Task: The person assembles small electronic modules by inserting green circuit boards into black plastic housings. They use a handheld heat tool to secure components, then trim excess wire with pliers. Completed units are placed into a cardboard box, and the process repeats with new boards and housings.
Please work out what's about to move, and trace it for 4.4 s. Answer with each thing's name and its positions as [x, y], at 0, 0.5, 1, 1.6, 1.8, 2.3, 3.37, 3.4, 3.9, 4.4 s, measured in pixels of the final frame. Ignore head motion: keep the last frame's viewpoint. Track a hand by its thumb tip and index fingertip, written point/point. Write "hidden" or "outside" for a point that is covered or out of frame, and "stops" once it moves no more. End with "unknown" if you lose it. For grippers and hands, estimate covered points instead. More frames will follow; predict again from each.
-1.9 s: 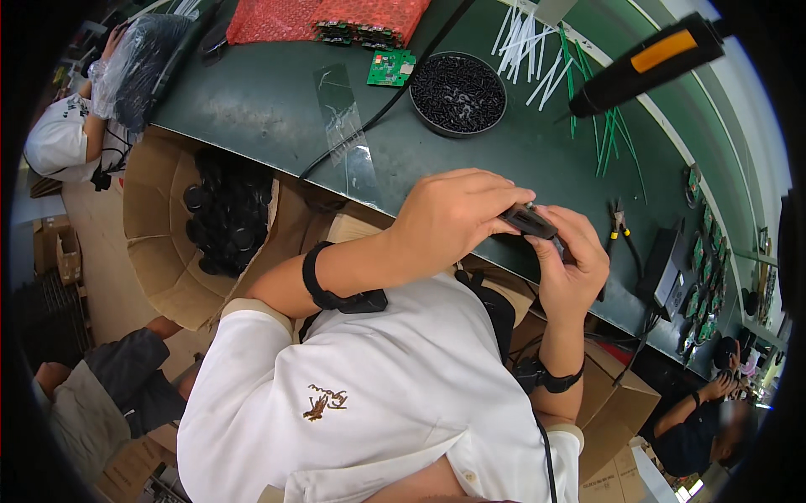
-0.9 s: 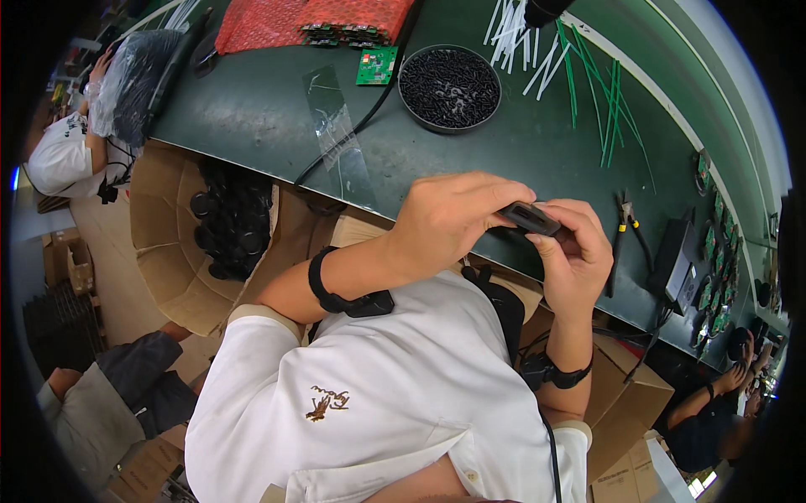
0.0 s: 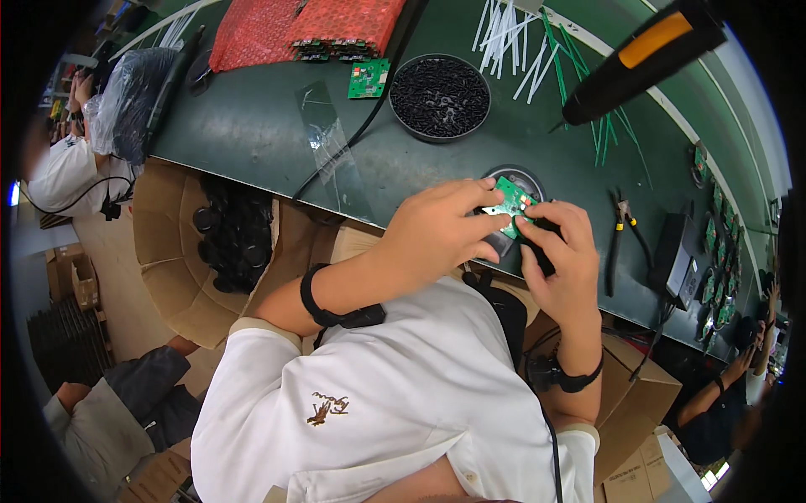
black and orange electric screwdriver: [645, 59] [645, 59] outside [653, 95] [666, 108] [675, 126] [691, 159] [690, 162] [687, 171] [686, 172]
left hand: [491, 259]/[503, 218] [492, 242]/[504, 216] [446, 106]/[441, 104] [443, 109]/[439, 104] [440, 107]/[439, 100] [458, 117]/[454, 112] [502, 192]/[505, 182] [501, 192]/[505, 182] [503, 195]/[511, 179] [507, 198]/[515, 177]
right hand: [529, 247]/[524, 221] [526, 234]/[527, 199] [536, 9]/outside [585, 85]/[594, 33] [604, 101]/[612, 55] [614, 120]/[615, 74] [622, 109]/[624, 91] [623, 110]/[625, 88] [625, 113]/[623, 82] [618, 118]/[620, 85]

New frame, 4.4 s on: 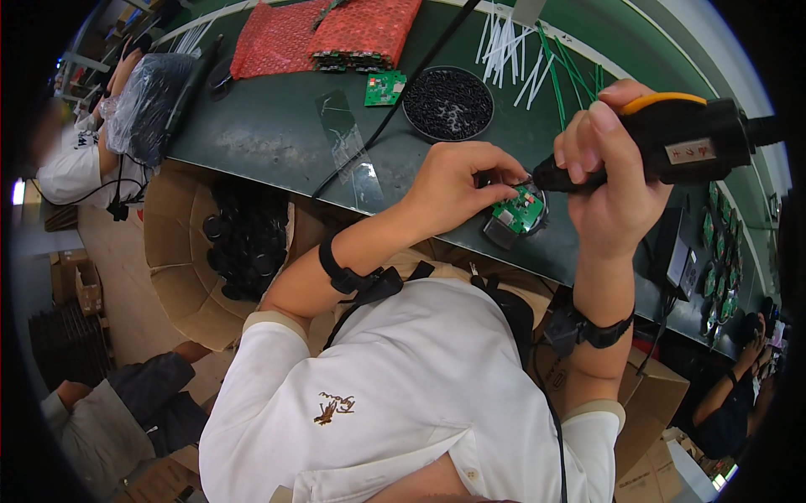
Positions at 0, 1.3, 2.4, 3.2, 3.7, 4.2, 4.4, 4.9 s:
black round housing with green circuit board: [516, 211] [517, 210] [514, 213] [592, 242] [606, 256] [617, 267] [624, 270] [739, 327]
black and orange electric screwdriver: [661, 145] hidden [651, 108] [530, 11] stops
left hand: [511, 196]/[518, 175] [514, 206]/[522, 163] [499, 229]/[518, 189] [578, 256]/[592, 223] [587, 268]/[605, 239] [602, 283]/[621, 250] [604, 287]/[629, 246] [571, 254]/[586, 242]

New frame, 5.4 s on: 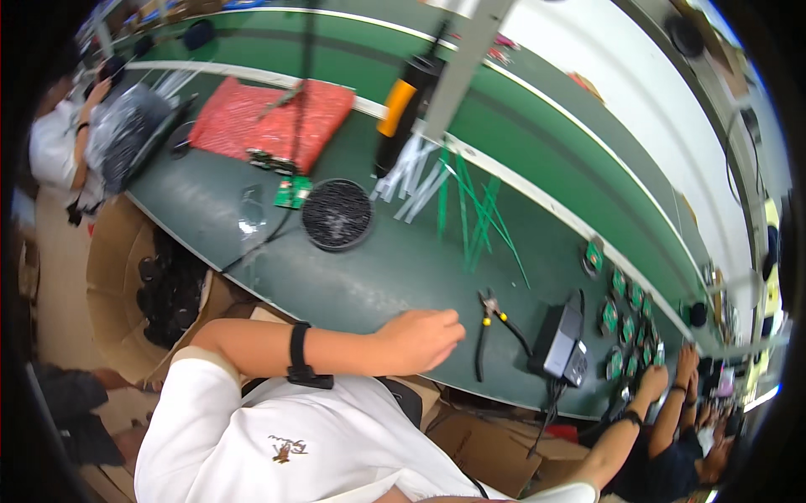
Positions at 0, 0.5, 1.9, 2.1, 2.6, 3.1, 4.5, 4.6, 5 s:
dark blue round shell: [422, 83] [422, 83] [423, 258] [417, 257] [412, 267] [413, 269] [505, 217] [530, 154] [541, 121]
black and yellow cutting pliers: [491, 314] [491, 314] [491, 314] [492, 314] [471, 321] [469, 314] [486, 302] stops
white cable tie: hidden hidden [510, 289] [514, 305] [511, 309] [510, 312] [418, 222] [417, 200] hidden
left hand: [451, 346]/[455, 338] [444, 361]/[453, 347] [441, 316]/[480, 279] [446, 312]/[474, 285] [447, 315]/[473, 288] [448, 316]/[472, 288] [410, 256]/[408, 252] [419, 251]/[412, 219] [346, 344]/[367, 322]
right hand: [654, 364]/[655, 368] [549, 165]/[549, 155] [485, 327]/[514, 314] [478, 323]/[508, 308] [466, 328]/[480, 309] [466, 323]/[478, 308] [535, 261]/[560, 256] [555, 184]/[573, 190] [553, 134]/[562, 135]

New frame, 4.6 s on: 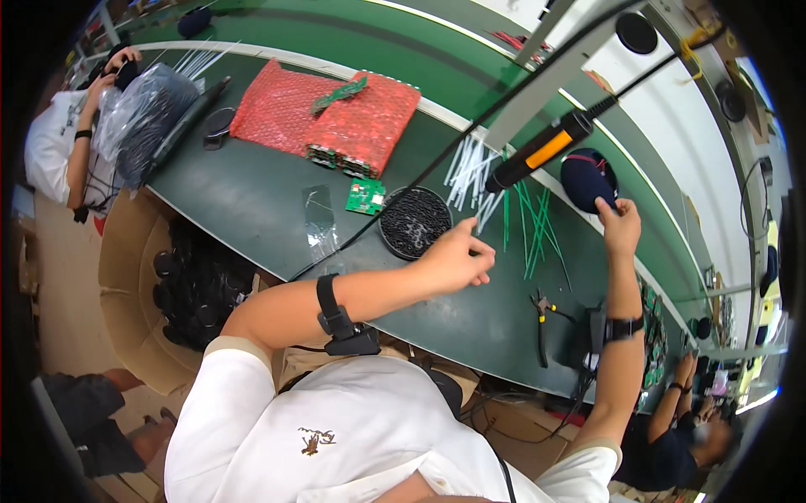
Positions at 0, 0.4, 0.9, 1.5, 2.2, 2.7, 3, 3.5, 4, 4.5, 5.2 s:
dark blue round shell: [588, 180] [578, 137] [595, 223] stops
black round plastic housing: [219, 126] [219, 126] [219, 126] [200, 115] [405, 314] [452, 314] [464, 313] [454, 319] [465, 322] [470, 324] [474, 315]
green circuit board: [365, 196] [365, 196] [365, 196] [365, 196] [436, 248] [479, 304] [483, 306] [458, 313] [466, 307] hidden hidden
left hand: [488, 261]/[476, 227] [428, 350]/[445, 329] [256, 269]/[261, 257] [203, 119]/[197, 114] [403, 349]/[407, 290] [458, 342]/[453, 298] [459, 317]/[469, 304] [434, 348]/[453, 298] [446, 326]/[456, 299] [462, 331]/[461, 309] [460, 319]/[468, 299]
right hand: [597, 202]/[610, 208] [587, 146]/[594, 147] [644, 158]/[647, 157] [378, 243]/[367, 233] [460, 235]/[454, 219] [501, 302]/[495, 290] [486, 309]/[493, 288] [468, 318]/[467, 295] [463, 336]/[471, 307] [467, 329]/[476, 312] [472, 322]/[481, 308]

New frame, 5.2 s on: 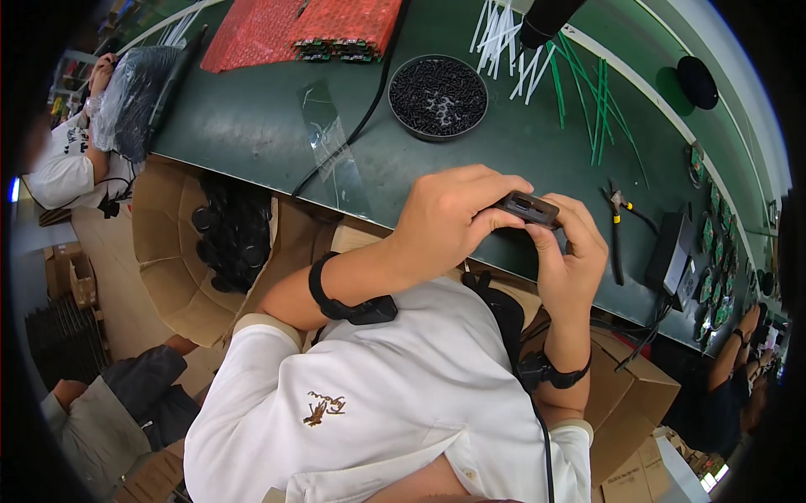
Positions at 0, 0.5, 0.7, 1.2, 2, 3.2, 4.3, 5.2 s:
black and orange electric screwdriver: [550, 18] [550, 18] [550, 18] [550, 18] [550, 18] [550, 18] [550, 18] outside
black round plastic housing: [529, 210] [529, 218] [528, 217] [524, 222] [524, 221] [499, 222] stops
left hand: [512, 216]/[520, 187] [515, 222]/[521, 193] [514, 221]/[518, 195] [511, 225]/[517, 196] [510, 221]/[515, 197] [480, 279]/[492, 231] [477, 280]/[491, 221] [460, 95]/[454, 87]
right hand: [528, 220]/[539, 202] [527, 224]/[537, 204] [528, 226]/[536, 205] [546, 218]/[539, 208] [538, 227]/[543, 213] [519, 245]/[526, 218] [513, 236]/[523, 220] [532, 1]/outside

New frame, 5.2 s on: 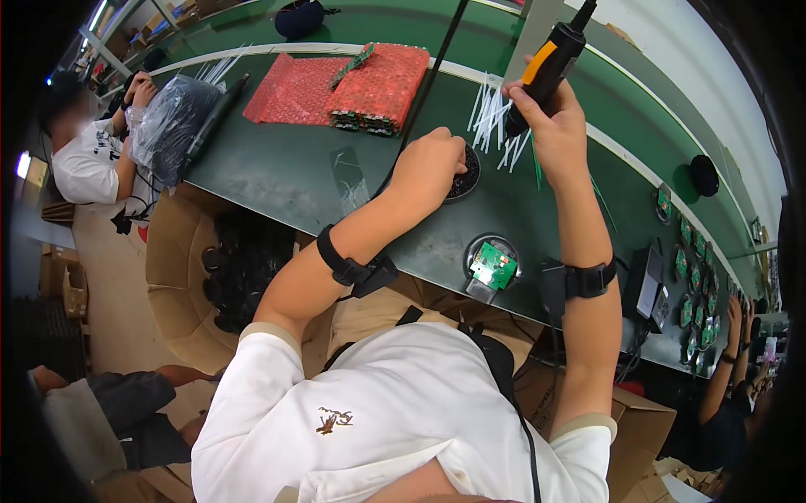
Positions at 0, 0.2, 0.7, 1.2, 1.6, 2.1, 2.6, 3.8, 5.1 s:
black and orange electric screwdriver: [544, 75] [573, 124] [596, 201] [575, 201] [577, 208] [574, 205] [571, 208] [593, 130] [593, 130]
left hand: [459, 166]/[455, 160] [459, 165]/[458, 158] [482, 255]/[484, 243] [488, 260]/[491, 245] [492, 262]/[495, 244] [491, 267]/[498, 239] [492, 268]/[499, 238] [487, 315]/[512, 253] [407, 168]/[411, 161]
right hand: [514, 91]/[523, 74] [526, 121]/[529, 105] [565, 206]/[559, 175] [544, 207]/[542, 178] [549, 204]/[546, 178] [526, 203]/[543, 182] [517, 205]/[540, 188] [508, 281]/[520, 252] [718, 275]/[722, 267]

